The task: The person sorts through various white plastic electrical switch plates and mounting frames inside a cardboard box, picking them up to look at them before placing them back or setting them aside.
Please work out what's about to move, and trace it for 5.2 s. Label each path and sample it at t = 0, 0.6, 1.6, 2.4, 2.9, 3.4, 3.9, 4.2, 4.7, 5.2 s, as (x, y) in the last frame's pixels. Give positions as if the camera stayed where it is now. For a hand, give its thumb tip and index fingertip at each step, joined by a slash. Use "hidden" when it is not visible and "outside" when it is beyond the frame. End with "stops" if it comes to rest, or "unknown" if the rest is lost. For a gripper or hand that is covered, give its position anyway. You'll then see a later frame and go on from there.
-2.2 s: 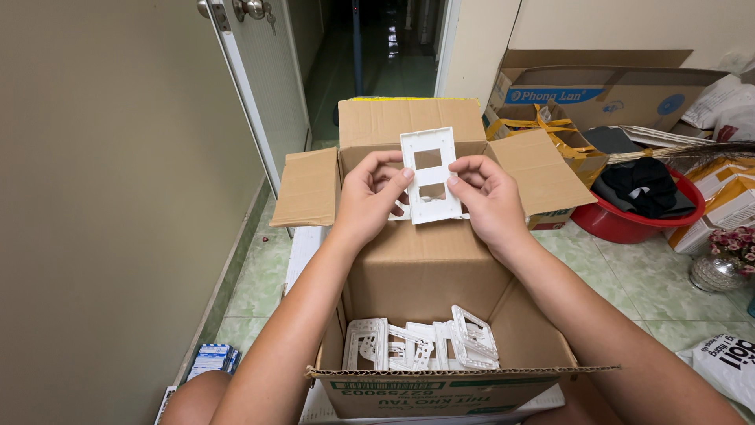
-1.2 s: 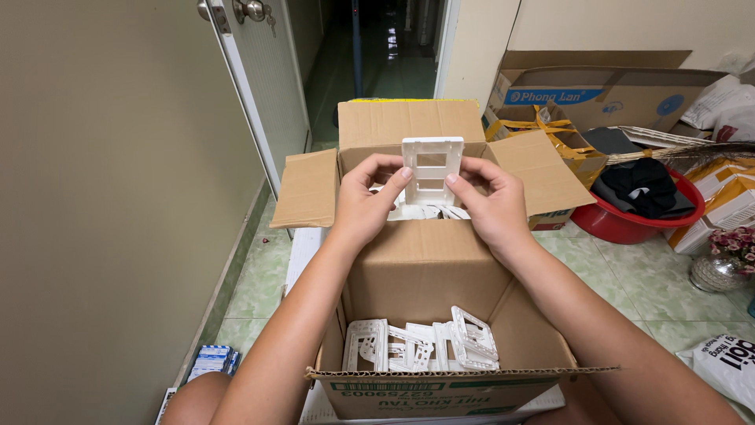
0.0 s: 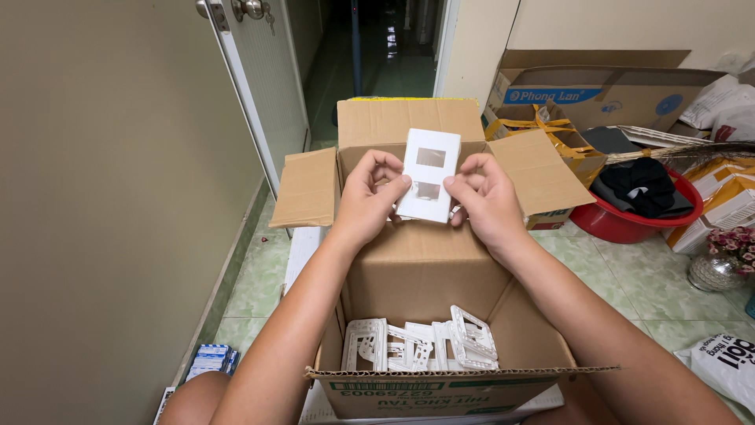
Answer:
white two-hole switch plate: (428, 176) (433, 176) (422, 176) (421, 135) (403, 165) hidden hidden hidden hidden hidden
white plastic mounting frame: (473, 333) (473, 333) (473, 333) (473, 333) (473, 333) (473, 333) (472, 343) (472, 350) (452, 195) (426, 169)
left hand: (406, 179)/(402, 168) (418, 186)/(403, 165) (405, 185)/(383, 158) (413, 214)/(414, 211) (414, 214)/(415, 212) (410, 216)/(415, 211) (411, 213)/(415, 215) (412, 215)/(415, 216) (374, 157)/(393, 194) (414, 182)/(415, 170)
right hand: (448, 180)/(461, 170) (465, 168)/(476, 157) (451, 175)/(451, 178) (433, 142)/(433, 139) (409, 152)/(410, 146) (418, 296)/(404, 294) (478, 364)/(445, 342) (485, 347)/(472, 354) (486, 221)/(463, 202) (437, 183)/(453, 148)

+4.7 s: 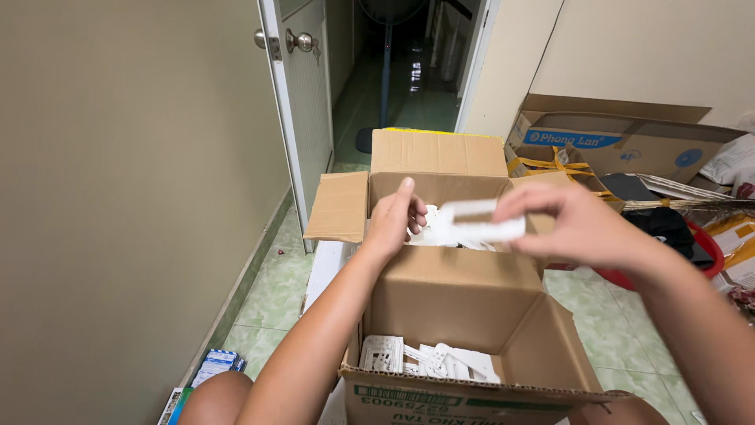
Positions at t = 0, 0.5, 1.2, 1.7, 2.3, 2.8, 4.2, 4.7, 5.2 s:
white plastic mounting frame: (478, 221) (454, 195) (459, 201) (459, 199) (457, 200) (456, 203) (456, 209) (459, 208) (458, 215)
left hand: (409, 180)/(423, 215) (443, 205)/(444, 195) (445, 208)/(447, 202) (447, 208)/(449, 197) (442, 208)/(442, 195) (443, 208)/(440, 191) (443, 206)/(440, 198) (456, 216)/(445, 201) (446, 206)/(437, 202)
right hand: (511, 245)/(489, 226) (464, 209)/(481, 178) (469, 208)/(474, 196) (471, 208)/(473, 197) (469, 209)/(473, 198) (472, 208)/(471, 195) (470, 211)/(468, 201) (467, 214)/(466, 205) (473, 206)/(471, 202)

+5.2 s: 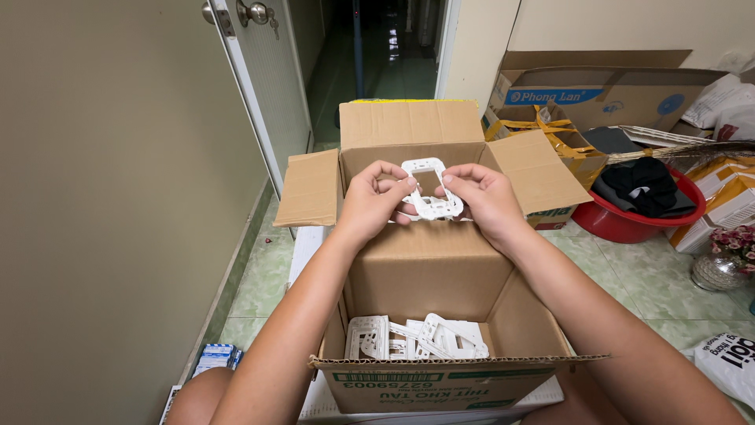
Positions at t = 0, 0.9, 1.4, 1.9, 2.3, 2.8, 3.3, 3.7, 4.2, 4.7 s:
white plastic mounting frame: (431, 189) (417, 206) hidden hidden hidden hidden hidden hidden hidden hidden
white plastic mounting frame: (448, 336) (448, 336) (448, 336) (450, 358) (443, 251) (416, 160) (427, 160) stops
left hand: (415, 181)/(406, 177) (362, 160)/(355, 165) (387, 172)/(375, 167) (385, 180)/(381, 176) (389, 168)/(397, 183) (398, 172)/(400, 167) (410, 176)/(415, 166) (409, 177)/(414, 168) (409, 177)/(411, 161) (413, 179)/(411, 163)
right hand: (444, 178)/(443, 174) (421, 193)/(415, 196) (418, 305)/(403, 311) (490, 371)/(430, 346) (447, 245)/(429, 247) (431, 191)/(428, 147) (447, 174)/(443, 160) stops

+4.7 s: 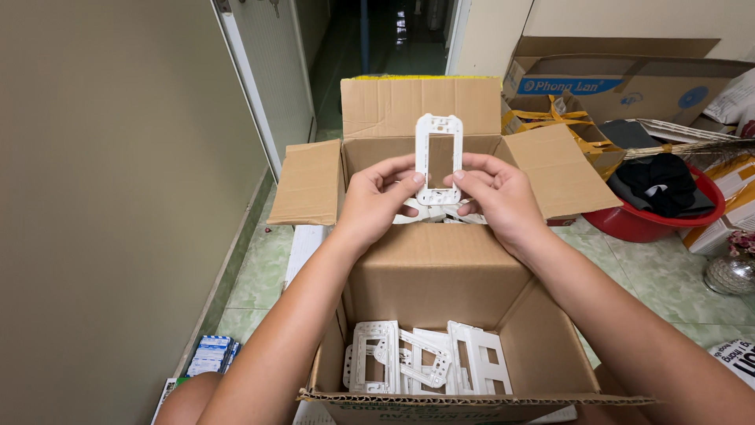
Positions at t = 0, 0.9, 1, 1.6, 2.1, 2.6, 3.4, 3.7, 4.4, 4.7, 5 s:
white plastic mounting frame: (439, 161) (434, 162) (430, 166) (437, 175) (440, 181) (441, 180) (442, 177) (441, 196) hidden hidden hidden
left hand: (422, 176)/(419, 157) (418, 177)/(420, 160) (417, 179)/(420, 162) (422, 174)/(414, 162) (422, 172)/(415, 167) (429, 176)/(420, 167) (420, 180)/(414, 166) (362, 149)/(360, 154) (383, 168)/(376, 165) (388, 175)/(384, 171) (389, 177)/(387, 174)
right hand: (454, 174)/(455, 158) (447, 180)/(451, 163) (441, 189)/(444, 173) (455, 179)/(453, 161) (453, 178)/(453, 163) (450, 183)/(450, 168) (454, 181)/(463, 155) (449, 193)/(441, 189) (447, 376)/(406, 344) (462, 400)/(420, 368) (436, 403)/(415, 366)

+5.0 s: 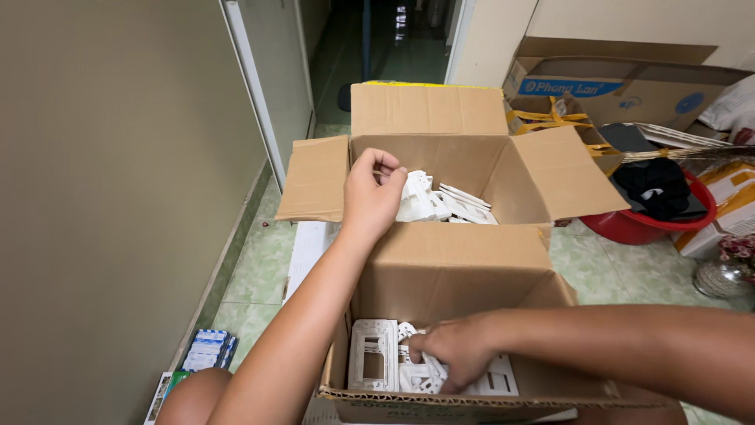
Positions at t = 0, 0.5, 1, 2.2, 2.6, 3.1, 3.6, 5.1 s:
white plastic mounting frame: (422, 360) (436, 257) (452, 169) (454, 161) (450, 174) (451, 170) (452, 162) (453, 175)
left hand: (398, 172)/(396, 169) (388, 149)/(396, 167) (428, 167)/(428, 157) (434, 173)/(431, 156) (431, 171)/(417, 151) (441, 175)/(432, 151) (433, 171)/(424, 149) (437, 172)/(433, 162)
right hand: (442, 398)/(419, 361) (460, 268)/(439, 232) (466, 184)/(459, 152) (466, 169)/(468, 152) (464, 166)/(464, 159) (461, 173)/(456, 169) (467, 166)/(466, 160) (470, 172)/(467, 160)

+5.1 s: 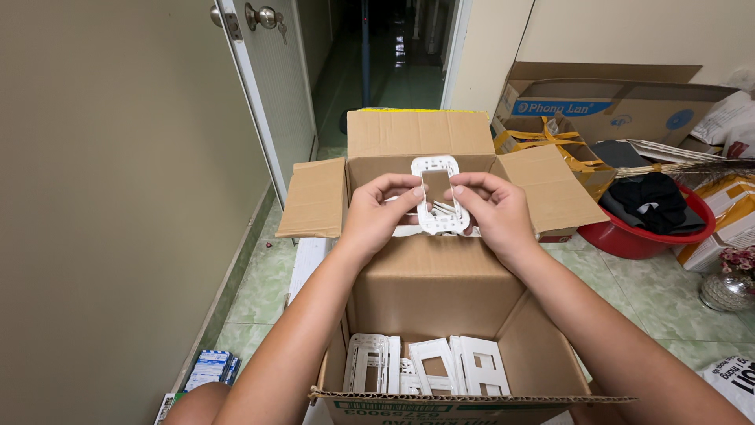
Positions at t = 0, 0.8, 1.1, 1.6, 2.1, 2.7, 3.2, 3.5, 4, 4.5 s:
white plastic mounting frame: (439, 194) (438, 196) (439, 191) (439, 191) (439, 210) (440, 211) (440, 211) (440, 211) hidden hidden
white single-opening switch plate: (433, 366) (433, 366) (433, 366) (433, 366) (433, 366) (433, 366) (437, 383) (413, 354) (446, 197) (437, 196)
left hand: (423, 191)/(420, 182) (428, 197)/(414, 175) (418, 199)/(412, 177) (420, 199)/(413, 173) (387, 182)/(376, 171) (388, 186)/(377, 176) (392, 194)/(390, 187) (400, 187)/(395, 191) (421, 197)/(413, 181) (422, 196)/(412, 173)
right hand: (455, 190)/(452, 179) (451, 194)/(453, 187) (453, 187)/(468, 179) (453, 188)/(465, 175) (448, 204)/(442, 199) (418, 300)/(395, 295) (436, 361)/(435, 358) (421, 339)/(417, 343) (470, 206)/(450, 171) (451, 195)/(449, 180)

